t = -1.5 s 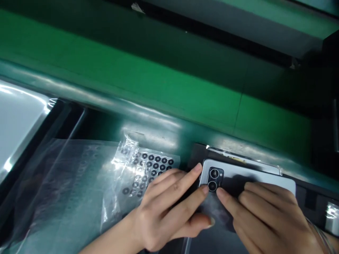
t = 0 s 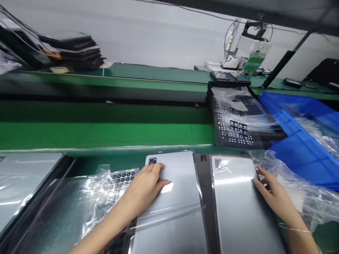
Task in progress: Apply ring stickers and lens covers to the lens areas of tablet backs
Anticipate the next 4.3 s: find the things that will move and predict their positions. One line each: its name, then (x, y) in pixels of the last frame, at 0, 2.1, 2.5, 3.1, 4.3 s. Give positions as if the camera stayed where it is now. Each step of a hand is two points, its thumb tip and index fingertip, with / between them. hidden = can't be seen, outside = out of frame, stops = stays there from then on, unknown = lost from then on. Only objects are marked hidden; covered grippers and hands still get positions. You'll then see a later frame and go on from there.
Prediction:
silver tablet back with lens cover on foam pad: (169, 208) hidden (190, 105) stops
silver tablet back with lens cover on foam pad: (244, 208) (175, 184) (150, 144) (183, 132) (188, 132)
clear protective film: hidden (247, 211) (247, 211) (247, 211) (253, 242)
right hand: (256, 179)/(256, 169) (215, 184)/(207, 167) (202, 188)/(195, 189) (234, 186)/(229, 180) unknown

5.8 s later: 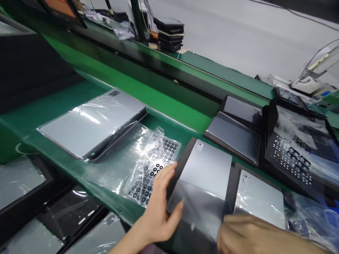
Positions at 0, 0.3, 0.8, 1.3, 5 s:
clear protective film: (199, 205) (204, 191) (202, 194) (200, 192) (204, 190)
clear protective film: (258, 222) (258, 222) (258, 222) (266, 232) (260, 217)
left hand: (179, 202)/(178, 175) (179, 186)/(180, 174) (194, 184)/(199, 173) (208, 184)/(202, 167) unknown

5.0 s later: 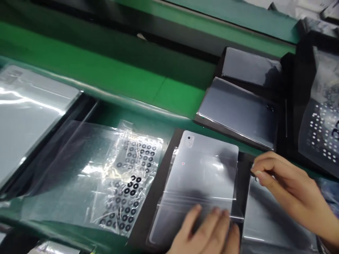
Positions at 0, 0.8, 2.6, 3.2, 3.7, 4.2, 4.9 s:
clear plastic bag of ring sticker sheets: (127, 180) (127, 180) (123, 185) (114, 187) (117, 185) (115, 193) (109, 198)
right hand: (255, 173)/(254, 178) (191, 135)/(189, 141) unknown

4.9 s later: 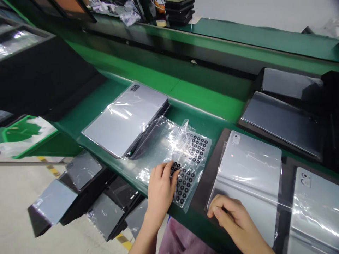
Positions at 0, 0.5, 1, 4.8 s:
small strip of black ring stickers: (175, 167) (169, 173) hidden (267, 192)
left hand: (178, 170)/(174, 162) (167, 175)/(167, 173) unknown
right hand: (212, 206)/(211, 222) (225, 226)/(225, 233) (266, 241)/(262, 238) unknown

